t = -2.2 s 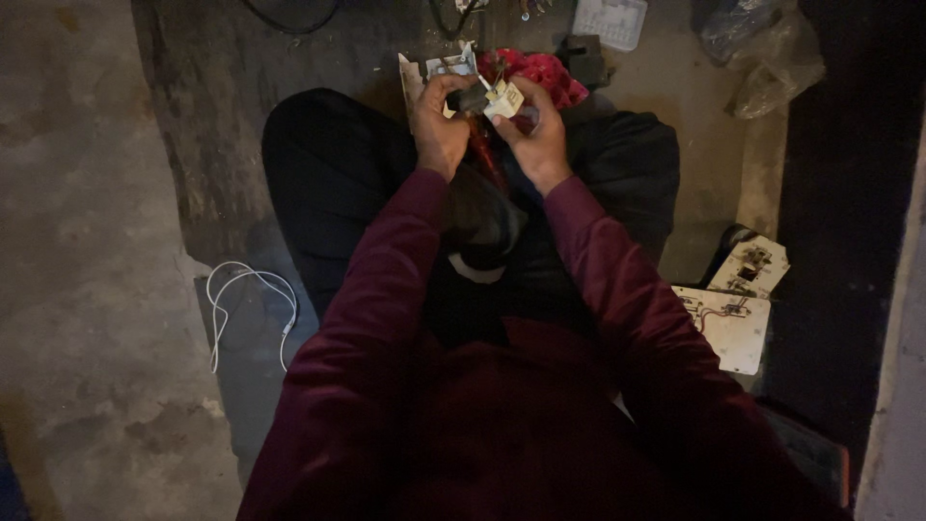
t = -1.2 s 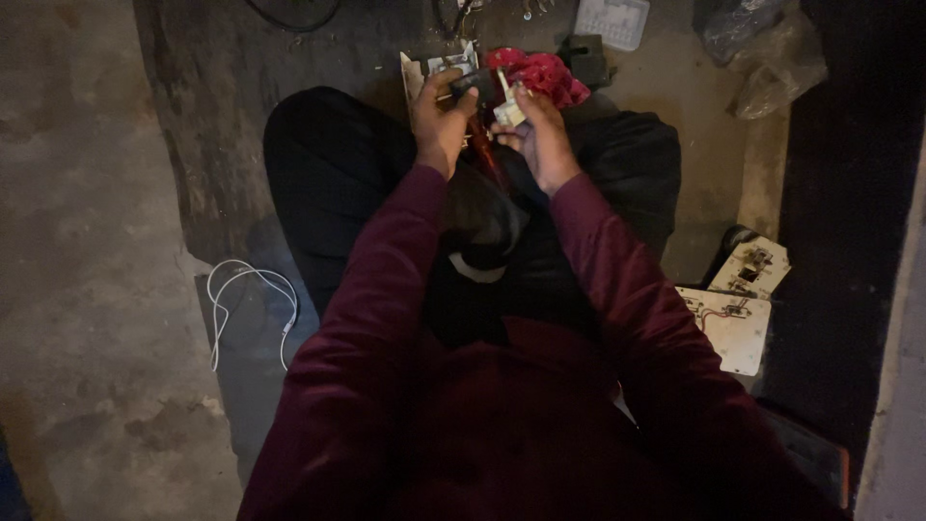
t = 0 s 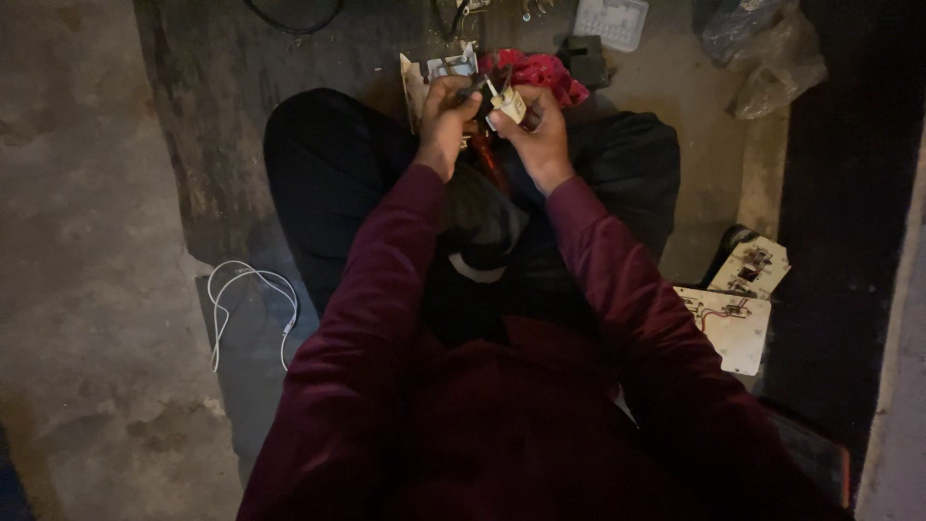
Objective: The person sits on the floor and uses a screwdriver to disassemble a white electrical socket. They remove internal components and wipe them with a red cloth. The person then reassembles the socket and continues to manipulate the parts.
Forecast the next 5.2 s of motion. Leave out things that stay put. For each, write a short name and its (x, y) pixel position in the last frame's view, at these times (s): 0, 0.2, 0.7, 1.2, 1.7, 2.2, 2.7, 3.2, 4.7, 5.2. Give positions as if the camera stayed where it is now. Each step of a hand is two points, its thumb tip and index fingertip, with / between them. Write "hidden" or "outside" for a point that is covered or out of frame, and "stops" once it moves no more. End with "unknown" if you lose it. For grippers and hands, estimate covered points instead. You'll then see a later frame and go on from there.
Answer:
left hand: (475, 95)/(470, 84) (474, 92)/(464, 82) (444, 66)/(476, 85) (427, 68)/(478, 106) (481, 113)/(477, 99) (473, 108)/(473, 91) (478, 110)/(475, 86) (483, 122)/(472, 83) (470, 114)/(472, 87) (462, 105)/(473, 81)
right hand: (495, 117)/(511, 94) (504, 111)/(513, 81) (510, 117)/(524, 84) (505, 127)/(507, 88) (509, 126)/(511, 84) (504, 124)/(508, 82) (506, 129)/(503, 80) (494, 113)/(514, 74) (496, 116)/(507, 88) (486, 129)/(503, 95)

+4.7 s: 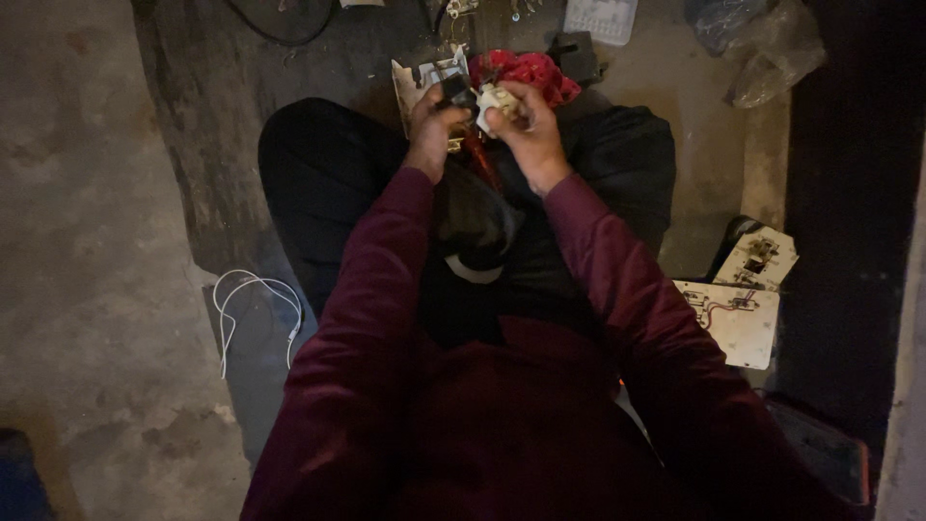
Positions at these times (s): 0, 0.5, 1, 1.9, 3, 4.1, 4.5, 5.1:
white plug adapter: (495, 106) (495, 111) (492, 106) (491, 101) (517, 96) (494, 113) (499, 116) (489, 126)
black charger plug: (456, 91) (460, 97) (464, 112) (463, 101) (455, 101) (456, 83) (453, 91) (446, 98)
left hand: (463, 114)/(464, 86) (454, 105)/(465, 80) (450, 82)/(466, 90) (441, 74)/(462, 79) (467, 91)/(458, 74) (444, 79)/(454, 73) (421, 72)/(457, 92) (414, 81)/(455, 72)
right hand: (488, 114)/(498, 86) (478, 127)/(494, 93) (480, 128)/(492, 80) (504, 97)/(496, 87) (543, 87)/(513, 88) (517, 97)/(493, 104) (512, 94)/(502, 99) (499, 103)/(492, 115)

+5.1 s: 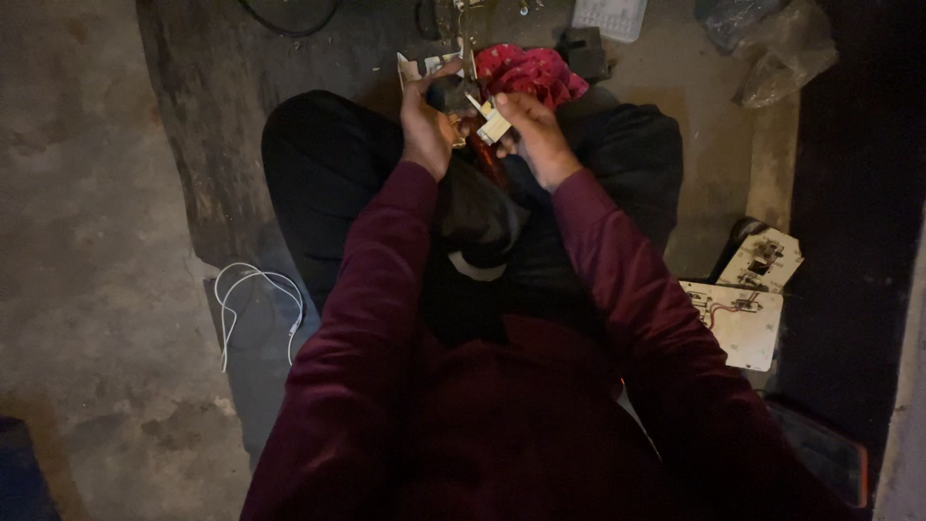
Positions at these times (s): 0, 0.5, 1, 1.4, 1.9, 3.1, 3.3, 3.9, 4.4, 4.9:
white plug adapter: (493, 123) (497, 122) (502, 123) (512, 105) (494, 113) (493, 99) (490, 99) (492, 99) (505, 102) (493, 104)
black charger plug: (450, 94) (458, 100) (460, 104) (454, 93) (461, 94) (463, 96) (462, 97) (459, 85) (457, 83) (467, 81)
left hand: (418, 76)/(460, 68) (439, 72)/(453, 70) (440, 64)/(451, 68) (460, 72)/(455, 78) (436, 74)/(462, 78) (441, 71)/(461, 81) (445, 77)/(466, 76) (452, 81)/(454, 64) (460, 84)/(460, 56) (466, 86)/(463, 60)
right hand: (504, 100)/(496, 112) (501, 103)/(497, 108) (502, 98)/(501, 85) (511, 93)/(506, 82) (494, 108)/(490, 89) (481, 120)/(493, 80) (485, 119)/(489, 85) (486, 116)/(499, 81) (512, 98)/(504, 99) (481, 131)/(500, 82)

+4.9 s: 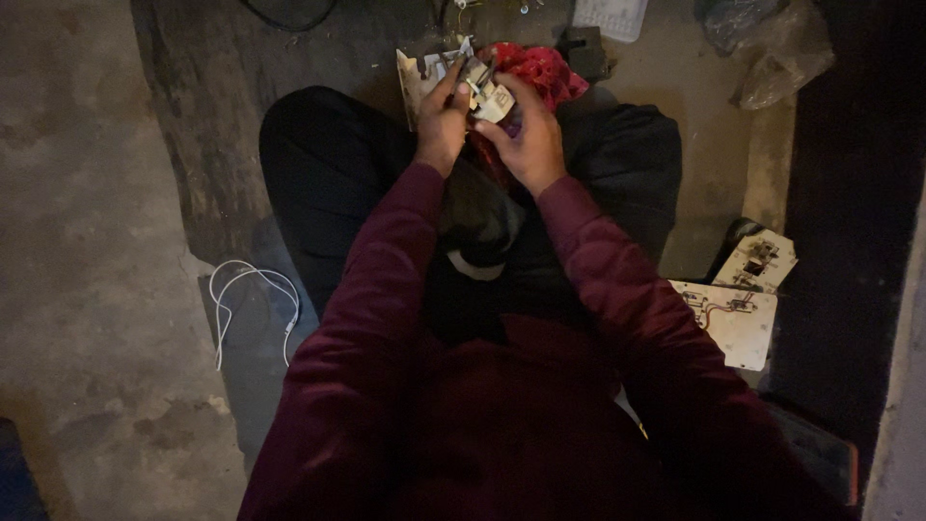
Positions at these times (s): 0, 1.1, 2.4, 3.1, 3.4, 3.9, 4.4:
white plug adapter: (493, 101) (503, 92) (515, 88) (510, 98) (506, 98) (522, 105) (532, 90)
black charger plug: (467, 78) (470, 93) (477, 85) (479, 81) (475, 93) (479, 97) (466, 90)
left hand: (466, 83)/(463, 57) (452, 68)/(472, 90) (467, 78)/(466, 59) (470, 82)/(463, 62) (473, 83)/(474, 71) (469, 81)/(472, 78) (472, 83)/(466, 71)
right hand: (481, 128)/(501, 80) (513, 97)/(515, 67) (535, 97)/(527, 73) (503, 118)/(517, 85) (494, 121)/(508, 80) (499, 110)/(519, 91) (520, 103)/(526, 76)

